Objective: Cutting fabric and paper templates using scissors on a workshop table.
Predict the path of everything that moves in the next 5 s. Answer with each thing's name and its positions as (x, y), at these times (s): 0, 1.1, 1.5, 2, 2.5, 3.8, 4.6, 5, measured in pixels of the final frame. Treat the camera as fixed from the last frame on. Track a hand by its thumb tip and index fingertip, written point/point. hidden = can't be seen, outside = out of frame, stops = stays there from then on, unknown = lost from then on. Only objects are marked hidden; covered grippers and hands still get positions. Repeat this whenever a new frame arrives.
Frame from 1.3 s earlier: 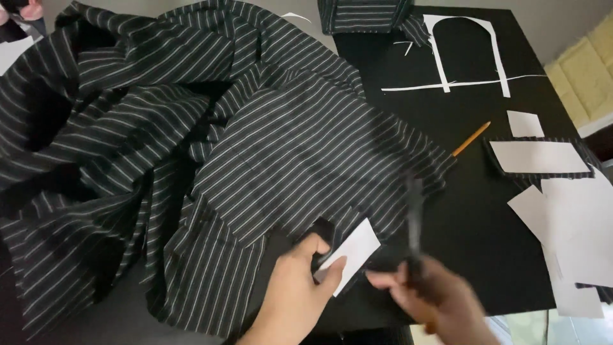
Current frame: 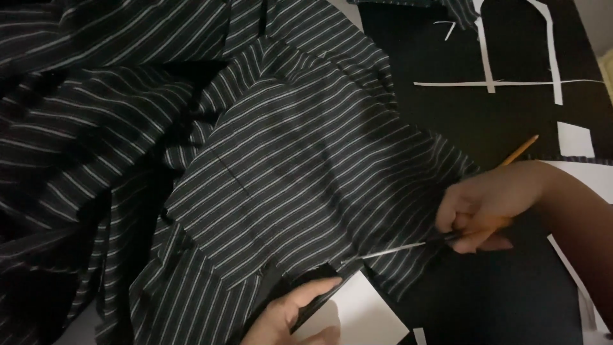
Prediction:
orange-handled scissors: (436, 241) (430, 240) (452, 211) (442, 241) stops
white rectangular paper template: (356, 314) (356, 313) (365, 317) outside outside (352, 319) (356, 315) (351, 319)
small black pinstriped fabric piece: (340, 292) (337, 298) (341, 292) (360, 343) (359, 339) (350, 326) (351, 335) (351, 335)
left hand: (339, 329)/(345, 279) (345, 335)/(360, 303) (343, 342)/(351, 305) outside outside (333, 332)/(338, 303) outside/(315, 316) outside/(313, 317)
right hand: (457, 255)/(476, 250) (456, 254)/(477, 228) (469, 248)/(467, 221) (466, 280)/(474, 240) (402, 338)/(385, 309) (371, 305)/(387, 283) (371, 302)/(390, 291) (366, 305)/(385, 289)

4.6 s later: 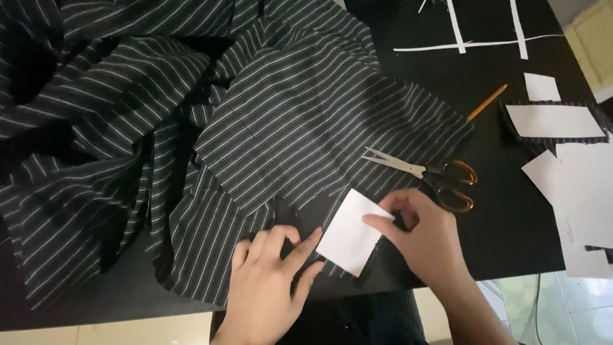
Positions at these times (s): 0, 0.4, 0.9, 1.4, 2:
left hand: (319, 265)/(319, 233) (317, 265)/(318, 233) (316, 264)/(329, 240) (318, 265)/(330, 239) (334, 239)/(318, 210)

